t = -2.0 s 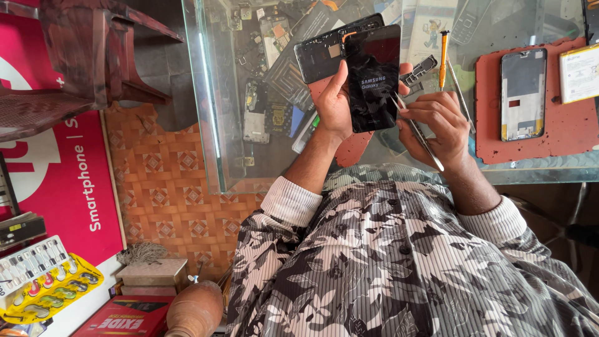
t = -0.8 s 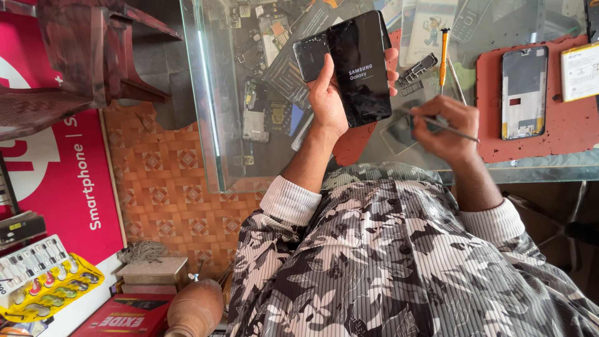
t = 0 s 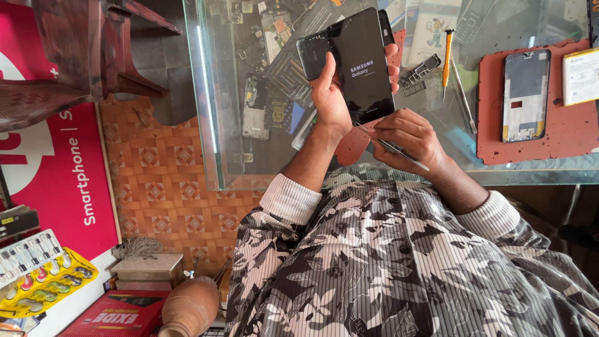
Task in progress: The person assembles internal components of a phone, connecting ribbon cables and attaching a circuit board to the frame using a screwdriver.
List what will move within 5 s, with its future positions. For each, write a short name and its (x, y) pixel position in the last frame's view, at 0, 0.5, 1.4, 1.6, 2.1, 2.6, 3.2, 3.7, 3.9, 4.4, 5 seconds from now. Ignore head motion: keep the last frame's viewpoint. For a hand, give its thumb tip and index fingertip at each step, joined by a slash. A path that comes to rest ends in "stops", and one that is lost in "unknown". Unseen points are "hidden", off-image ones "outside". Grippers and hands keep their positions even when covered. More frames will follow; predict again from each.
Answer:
black Samsung Galaxy phone: (361, 67) (359, 65) (353, 63) (353, 63) (353, 62) (351, 63) (354, 64) (357, 66) (363, 68) (367, 72) (382, 91)
metal tweezers: (393, 148) (397, 146) (389, 152) (388, 149) (391, 148) (389, 151) (386, 152) (390, 154) (410, 142) (413, 135) (465, 108)
left hand: (326, 51)/(377, 41) (323, 51)/(372, 43) (317, 52)/(363, 38) (317, 53)/(362, 34) (316, 53)/(361, 38) (315, 52)/(359, 36) (317, 53)/(361, 36) (322, 52)/(371, 38) (329, 52)/(378, 38) (332, 55)/(384, 47) (349, 78)/(404, 67)
right hand: (376, 140)/(373, 132) (384, 134)/(379, 130) (376, 139)/(371, 131) (374, 139)/(371, 130) (379, 136)/(376, 128) (376, 138)/(373, 130) (374, 140)/(368, 130) (380, 138)/(378, 133) (394, 124)/(395, 116) (399, 119)/(398, 111) (443, 83)/(454, 71)

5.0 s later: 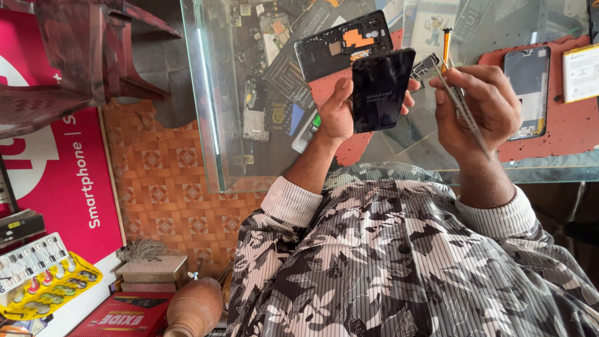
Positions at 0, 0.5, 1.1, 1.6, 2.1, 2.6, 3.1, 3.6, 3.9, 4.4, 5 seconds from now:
black Samsung Galaxy phone: (379, 92) (380, 93) (383, 96) (386, 102) (386, 103) (386, 103) (386, 108) (388, 112) (386, 114) (398, 106) (403, 104)
metal tweezers: (462, 108) (496, 101) (491, 85) (514, 85) (506, 83) (506, 84) (503, 65) (512, 75) (510, 82) (516, 109) (506, 87)
left hand: (346, 78)/(401, 67) (348, 71)/(402, 65) (352, 67)/(405, 65) (351, 76)/(408, 75) (352, 78)/(408, 77) (353, 78)/(408, 77) (354, 79)/(410, 83) (359, 87)/(412, 91) (358, 90)/(374, 96) (367, 117)/(404, 102) (374, 113)/(405, 98)
right hand: (440, 83)/(451, 71) (462, 82)/(466, 69) (462, 73)/(466, 62) (469, 77)/(477, 69) (464, 75)/(471, 69) (463, 74)/(471, 69) (471, 69)/(464, 75) (463, 92)/(456, 86) (465, 98)/(455, 90) (463, 102)/(478, 93) (450, 94)/(471, 86)

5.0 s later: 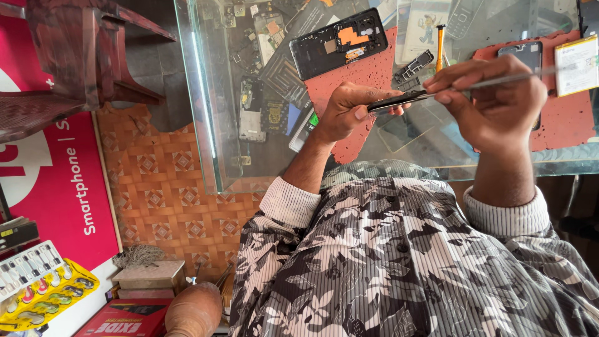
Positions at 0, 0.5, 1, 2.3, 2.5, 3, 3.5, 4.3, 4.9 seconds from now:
black Samsung Galaxy phone: (396, 101) (369, 89) (381, 77) (341, 86) stops
metal tweezers: (496, 81) (473, 60) (482, 72) (445, 95) (441, 89) (436, 94) (427, 101) (427, 92) (428, 92)
left hand: (367, 111)/(398, 95) (345, 71)/(346, 56) (387, 76)/(381, 59) (351, 52)/(330, 48) (354, 59)/(331, 51) (354, 59)/(332, 53) (354, 60)/(333, 53) (350, 59)/(332, 51) (359, 60)/(337, 51)
right hand: (442, 89)/(462, 81) (413, 63)/(433, 58) (413, 72)/(429, 69) (379, 82)/(384, 77) (379, 80)/(386, 75) (378, 84)/(385, 80) (380, 90)/(386, 84) stops

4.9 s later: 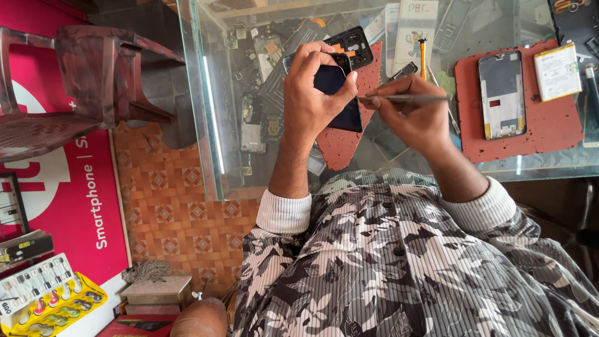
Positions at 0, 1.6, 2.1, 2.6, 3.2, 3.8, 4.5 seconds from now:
metal tweezers: (404, 98) (436, 89) stops
left hand: (355, 74)/(334, 66) (338, 56)/(315, 60) (345, 64)/(321, 68) (345, 63)/(322, 68) (348, 65)/(325, 67) (348, 65)/(325, 68) (354, 62)/(329, 64)

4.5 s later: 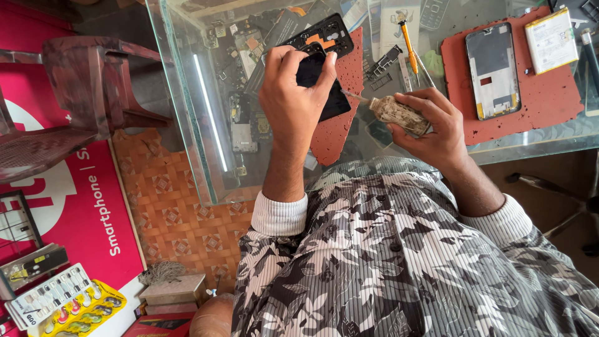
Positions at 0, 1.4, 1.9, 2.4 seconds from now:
metal tweezers: (405, 75) (405, 75) (405, 75) (400, 92)
left hand: (332, 55)/(307, 60) (333, 58)/(305, 68) (330, 66)/(308, 69) (326, 68)/(303, 72)

